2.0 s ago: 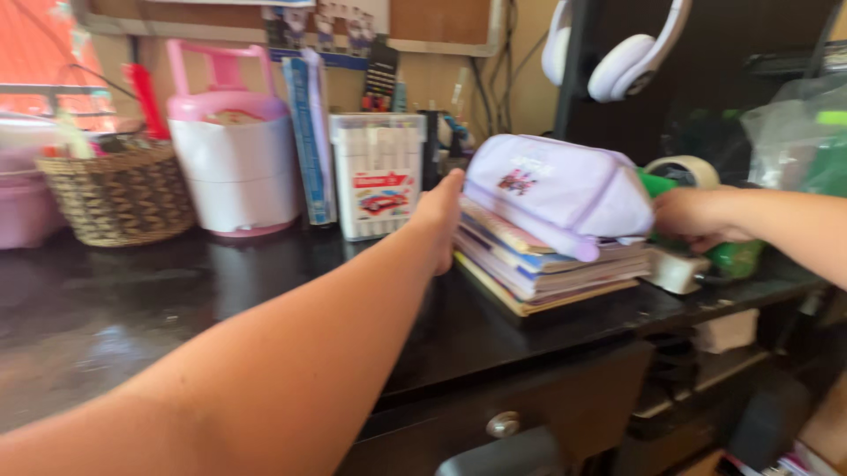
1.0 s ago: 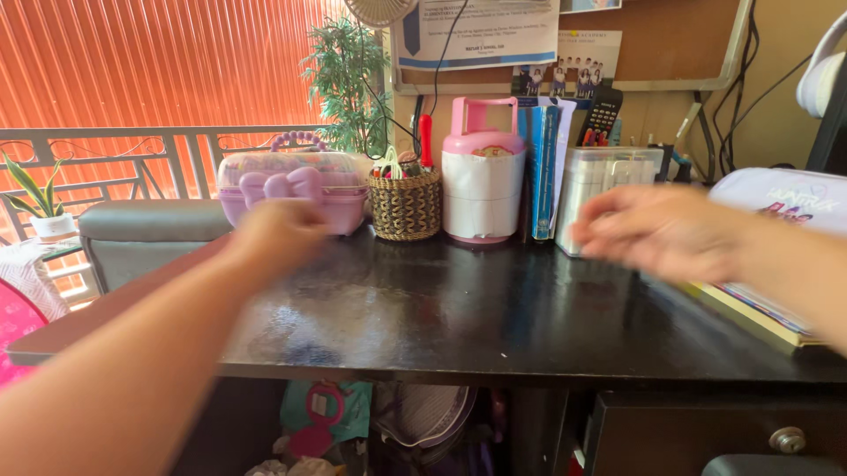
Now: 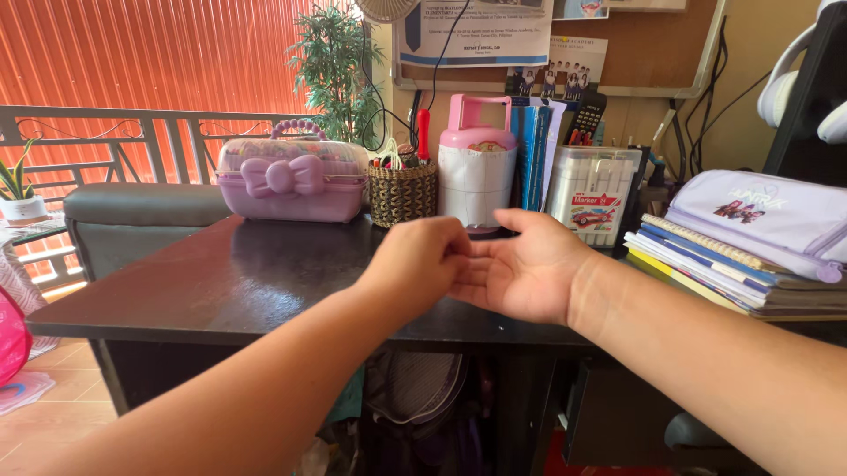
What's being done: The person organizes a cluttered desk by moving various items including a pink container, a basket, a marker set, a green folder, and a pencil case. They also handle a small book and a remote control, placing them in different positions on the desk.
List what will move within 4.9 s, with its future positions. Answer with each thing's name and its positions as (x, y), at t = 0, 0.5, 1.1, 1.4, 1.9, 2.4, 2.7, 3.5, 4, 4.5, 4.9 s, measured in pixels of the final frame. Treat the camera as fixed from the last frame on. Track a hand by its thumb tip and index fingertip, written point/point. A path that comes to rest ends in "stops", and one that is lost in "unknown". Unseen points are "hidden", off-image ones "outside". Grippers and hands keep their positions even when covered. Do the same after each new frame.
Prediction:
black flashlight: (635, 193) (635, 193) (635, 193) (635, 193) (635, 193) (635, 193) (635, 193) (635, 193) (635, 193) (633, 172) (700, 97)
left hand: (460, 259)/(462, 250) (355, 301)/(352, 298) (265, 451)/(274, 443) (320, 421)/(334, 419) (508, 193)/(507, 209) (552, 196)/(552, 198) (572, 198)/(580, 211) (319, 132)/(336, 146) (316, 177)/(333, 193) (316, 177)/(338, 194) (315, 180)/(337, 199)
right hand: (491, 211)/(441, 249) (499, 210)/(472, 230) (544, 218)/(528, 235) (570, 221)/(553, 236) (616, 200)/(605, 201) (703, 202)/(690, 208) (708, 245)/(700, 227) (692, 143)/(691, 140) (655, 151)/(634, 121) (651, 150)/(665, 135) (688, 45)/(689, 50)

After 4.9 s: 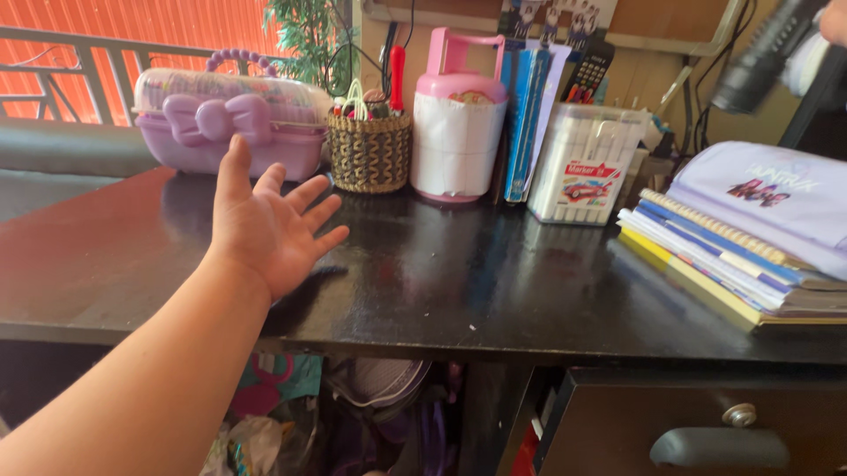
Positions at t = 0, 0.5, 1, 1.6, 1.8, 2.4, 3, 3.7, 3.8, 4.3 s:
black flashlight: (773, 46) (550, 160) (456, 149) (397, 152) (389, 153) (397, 161) (369, 185) (369, 185) (369, 185) (375, 159)
clear spray bottle with black cap: hidden hidden hidden hidden hidden (706, 37) (558, 55) (754, 183) (769, 243) outside
left hand: (236, 142)/(282, 167) (542, 201)/(520, 175) (468, 162)/(454, 151) (419, 162)/(406, 152) (414, 165)/(400, 155) (419, 203)/(392, 178) (582, 10)/(535, 4) (339, 132)/(288, 82) (350, 154)/(295, 104) (415, 184)/(378, 167)
right hand: outside (561, 62)/(554, 60) (646, 116)/(631, 109) (635, 156)/(638, 135) (630, 153)/(626, 132) outside outside (660, 154)/(646, 82) (669, 217)/(644, 143) (838, 104)/outside

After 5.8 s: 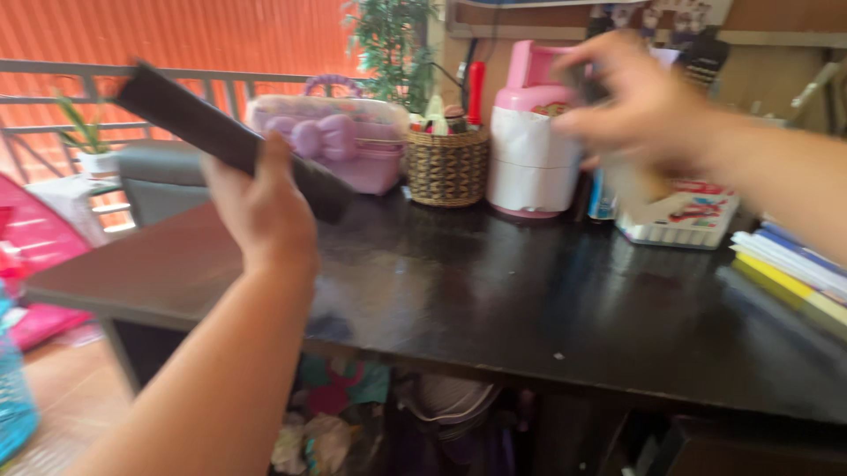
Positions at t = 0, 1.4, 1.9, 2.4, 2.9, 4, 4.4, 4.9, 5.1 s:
black flashlight: (232, 143) (412, 190) (410, 189) (509, 181) (816, 128) (782, 169) (784, 182) stops
clear spray bottle with black cap: (625, 139) (830, 148) (792, 170) hidden hidden hidden hidden hidden hidden
left hand: (271, 131)/(247, 123) (437, 180)/(430, 184) (440, 184)/(431, 187) (546, 193)/(531, 176) (770, 192)/(703, 135) (547, 180)/(532, 171) (486, 227)/(475, 252) (484, 276)/(446, 264) (373, 255)/(335, 225)
right hand: (565, 129)/(568, 74) (805, 123)/(832, 105) (792, 193)/(813, 176) (815, 38)/(812, 2) outside/(835, 13) (783, 157)/(789, 108) (821, 159)/outside (792, 237)/(774, 210) outside/(829, 219)

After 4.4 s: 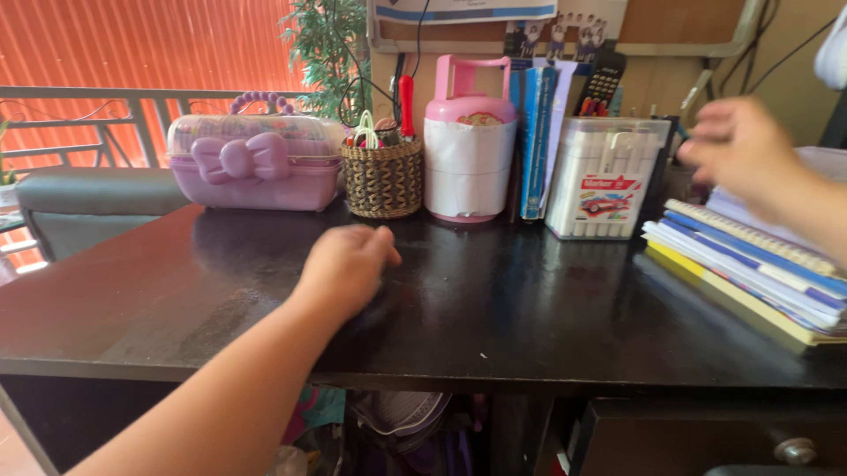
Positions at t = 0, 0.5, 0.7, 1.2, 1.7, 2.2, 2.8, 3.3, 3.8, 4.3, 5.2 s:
stack of notebooks: (757, 275) (757, 275) (757, 275) (757, 275) (757, 275) (757, 275) (757, 275) (840, 300) outside (835, 289) (688, 250)
left hand: (404, 234)/(399, 259) (404, 281)/(372, 273) (292, 270)/(254, 244) outside (146, 212)/(174, 249) (299, 163)/(323, 159) (378, 194)/(365, 174) (783, 313)/(724, 246) outside/(790, 245) (846, 346)/(789, 247) (665, 205)/(586, 161)
right hand: (685, 153)/(703, 117) (654, 223)/(645, 200) (695, 221)/(686, 205) (709, 244)/(697, 239) (725, 221)/(698, 238) (721, 282)/(713, 256) outside outside outside outside outside

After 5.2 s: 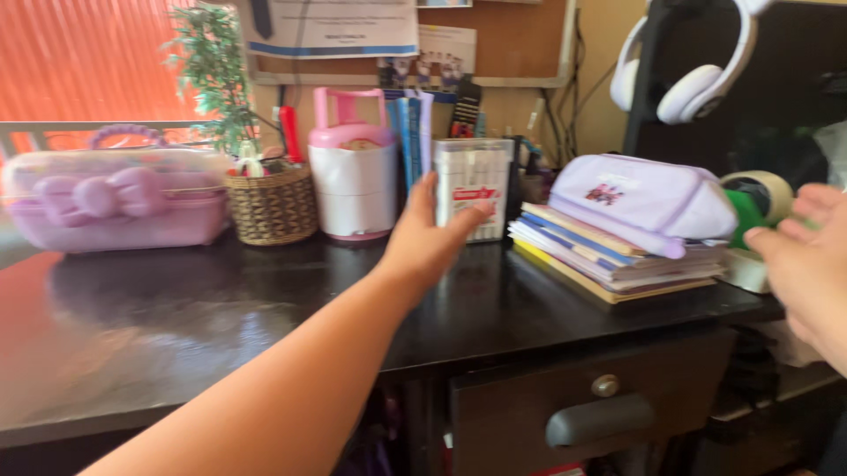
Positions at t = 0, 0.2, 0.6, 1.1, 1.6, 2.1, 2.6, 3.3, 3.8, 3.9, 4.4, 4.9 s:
purple kids face mask packet: (426, 135) (426, 135) (426, 135) (426, 135) (426, 135) (423, 160) (429, 162) (419, 163) (445, 153) (451, 150) (407, 106) (405, 113)
blue book: (412, 145) (412, 145) (412, 145) (412, 145) (412, 145) (412, 145) (408, 167) (394, 169) (403, 162) (406, 162) (382, 191) (382, 191)
left hand: (480, 207)/(432, 178) (335, 173)/(321, 164) (143, 189)/(154, 182) outside (47, 218)/(19, 198) (66, 221)/(33, 201) (60, 171)/(96, 171) (378, 135)/(366, 99) (396, 139)/(397, 102) (403, 141)/(404, 98) (403, 87)/(395, 83) (371, 88)/(400, 101)
right hand: (742, 235)/(788, 188) (667, 217)/(704, 162) (461, 246)/(462, 204) (417, 154)/(415, 122) (408, 125)/(409, 99) (417, 122)/(400, 106) (434, 123)/(404, 101) (416, 129)/(384, 108) (452, 122)/(439, 105) (457, 121)/(445, 102) (457, 91)/(449, 83) (445, 92)/(422, 92)

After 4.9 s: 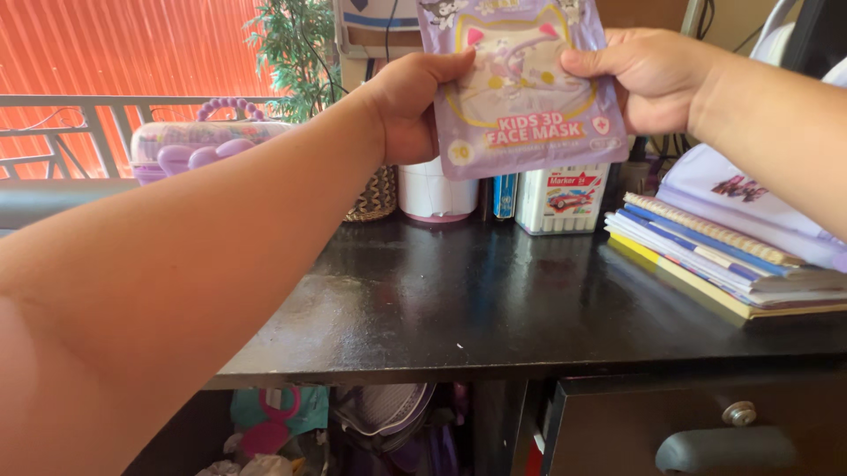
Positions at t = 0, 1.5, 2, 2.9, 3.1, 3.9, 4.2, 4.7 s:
purple kids face mask packet: (521, 79) (582, 42) (586, 38) (531, 127) (529, 137) (527, 121) (526, 123) (523, 127)
blue book: (504, 192) (504, 192) (504, 136) (509, 156) stops
left hand: (472, 53)/(503, 69) (561, 78)/(563, 55) (518, 106)/(520, 58) (506, 127)/(509, 85) (508, 124)/(510, 82) (510, 134)/(514, 80) (505, 131)/(506, 90) (505, 130)/(510, 97)
right hand: (563, 56)/(530, 58) (575, 61)/(568, 63) (607, 41)/(623, 16) (526, 111)/(537, 109) (531, 151)/(546, 123) (530, 144)/(535, 147) (516, 121)/(528, 128) (511, 107)/(528, 130)

